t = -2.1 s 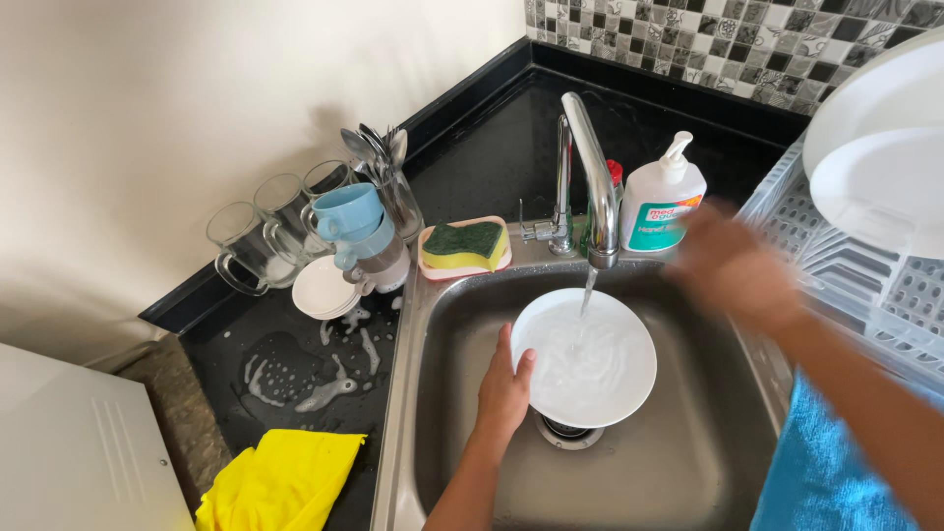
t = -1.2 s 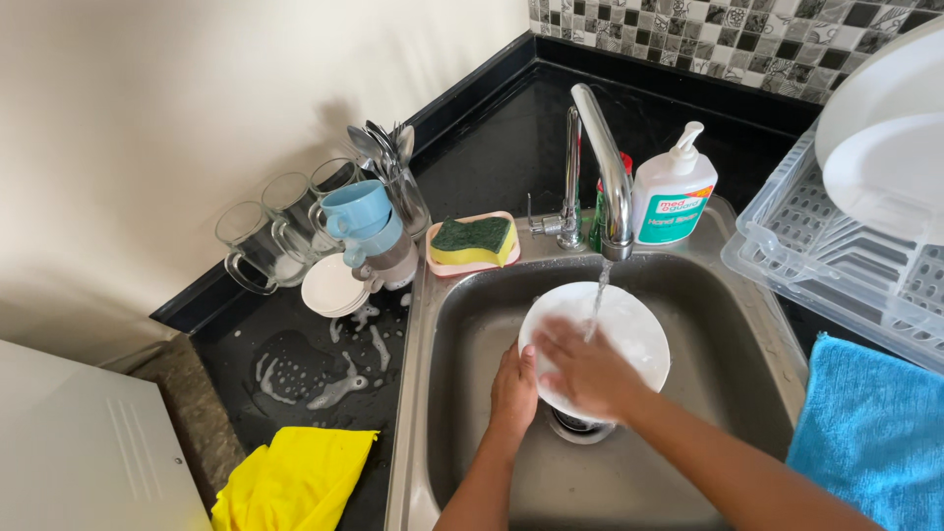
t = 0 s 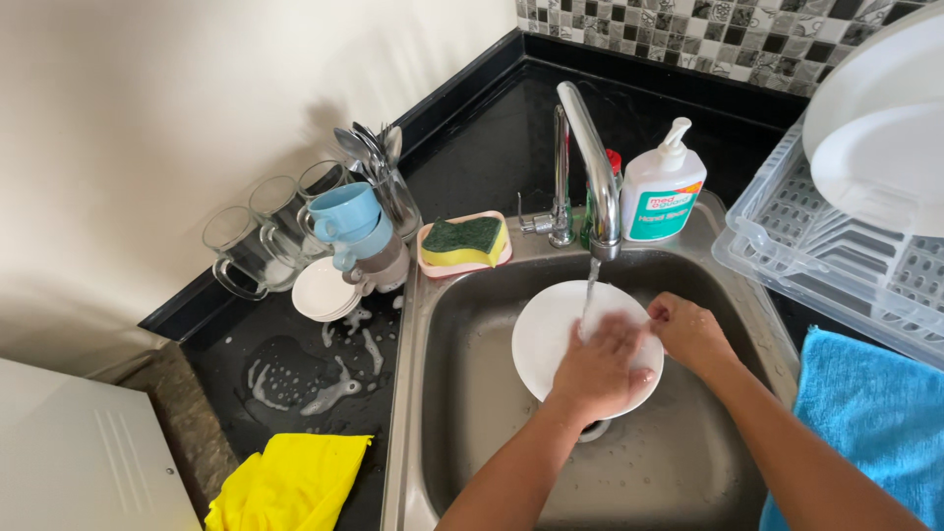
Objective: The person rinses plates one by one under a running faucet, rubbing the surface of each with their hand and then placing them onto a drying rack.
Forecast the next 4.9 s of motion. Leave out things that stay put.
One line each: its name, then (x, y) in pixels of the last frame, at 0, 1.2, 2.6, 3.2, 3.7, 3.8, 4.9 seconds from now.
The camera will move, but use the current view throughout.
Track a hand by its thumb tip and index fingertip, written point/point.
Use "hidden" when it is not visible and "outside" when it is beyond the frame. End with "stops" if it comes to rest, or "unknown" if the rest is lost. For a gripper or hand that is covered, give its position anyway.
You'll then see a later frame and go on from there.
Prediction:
white plate: (588, 350) (592, 352) (606, 328) (580, 329) (591, 336) (614, 343) (582, 308)
left hand: (646, 364)/(620, 321) (603, 434)/(615, 397) (539, 311)/(549, 308) (497, 320)/(503, 314) (498, 334)/(500, 333) (518, 337)/(518, 337) (497, 321)/(506, 313)
right hand: (649, 327)/(648, 321) (665, 334)/(669, 336) (694, 298)/(677, 295) (679, 310)/(663, 296) (691, 303)/(671, 296) (702, 298)/(681, 293) (640, 352)/(585, 331)

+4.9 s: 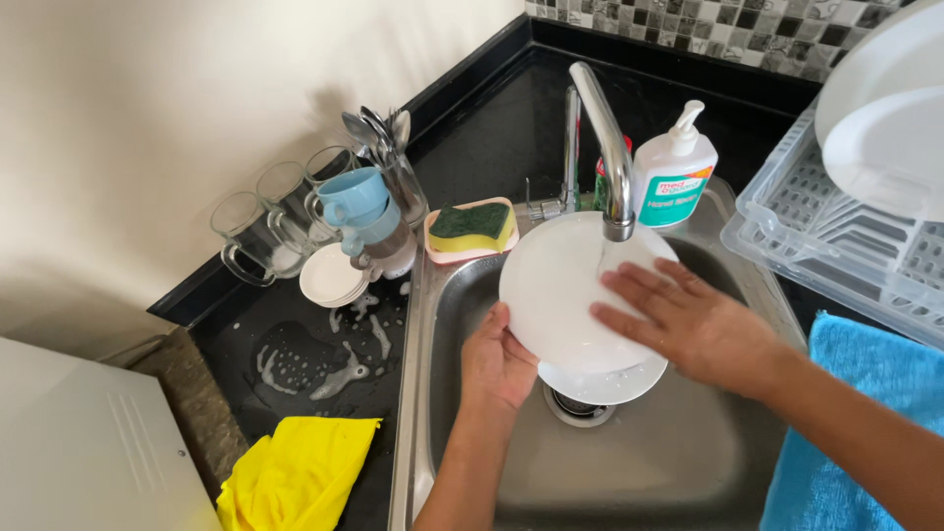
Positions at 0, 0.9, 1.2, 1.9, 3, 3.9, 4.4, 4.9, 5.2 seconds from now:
white plate: (587, 294) (651, 282) (849, 177) hidden (892, 169) stops
white plate: (602, 383) (602, 383) (602, 383) (593, 339) (602, 347) (606, 338) (601, 349) (601, 345) (603, 340)
left hand: (503, 308)/(512, 300) (629, 370)/(622, 322) (533, 324)/(520, 290) (527, 334)/(521, 338) (648, 353)/(625, 308) (631, 332)/(605, 289) (639, 345)/(620, 300) (642, 353)/(631, 307) (629, 342)/(625, 299)
right hand: (646, 335)/(592, 314) (762, 268)/(690, 249) (899, 178)/(865, 158) unknown

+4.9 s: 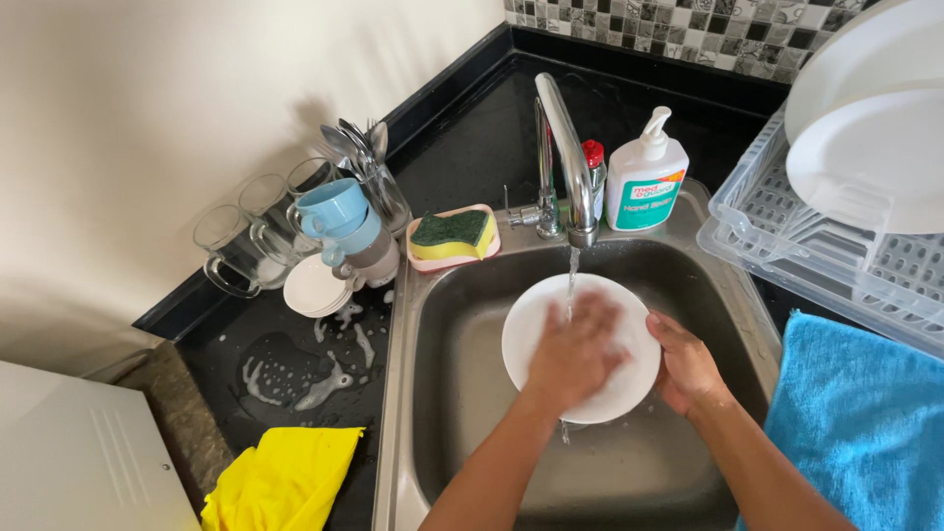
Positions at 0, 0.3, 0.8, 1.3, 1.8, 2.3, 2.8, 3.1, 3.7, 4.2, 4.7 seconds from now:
white plate: (581, 348) (584, 343) (584, 344) (584, 340) (582, 341) (592, 327) (578, 327) (607, 327) (559, 319) (565, 319) (558, 300)
left hand: (628, 353)/(618, 307) (616, 342)/(611, 300) (638, 357)/(627, 311) (626, 342)/(604, 298) (623, 339)/(603, 297) (611, 413)/(613, 369) (527, 315)/(532, 309) (527, 309)/(531, 306) (475, 323)/(479, 324) (483, 317)/(487, 321) (485, 303)/(502, 304)
right hand: (648, 316)/(638, 307) (652, 316)/(641, 304) (654, 316)/(642, 304) (653, 316)/(643, 304) (653, 315)/(643, 302) (662, 312)/(644, 306) (669, 303)/(644, 319) (675, 319)/(656, 329) (636, 279)/(635, 246) (537, 288)/(543, 230) (598, 293)/(565, 287)

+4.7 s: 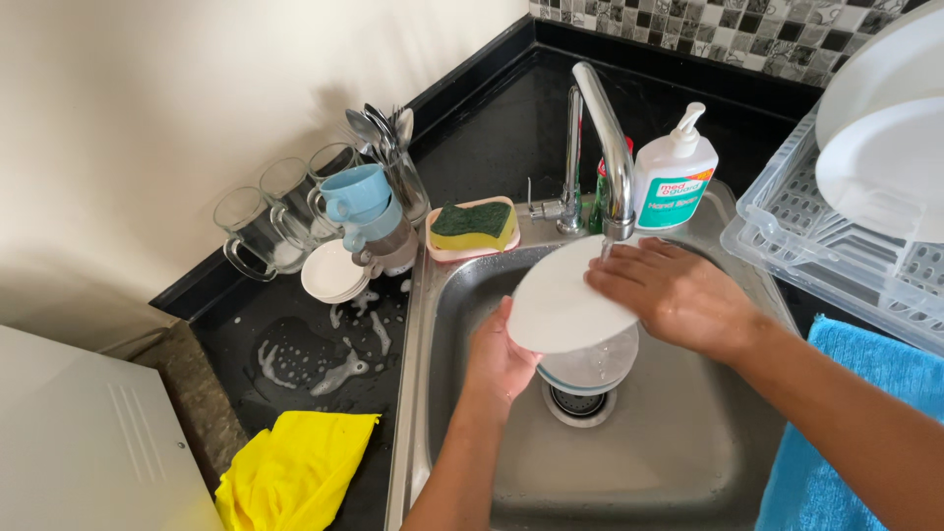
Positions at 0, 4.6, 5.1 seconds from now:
left hand: (505, 296)/(522, 298) (582, 349)/(578, 336) (586, 351)/(580, 332)

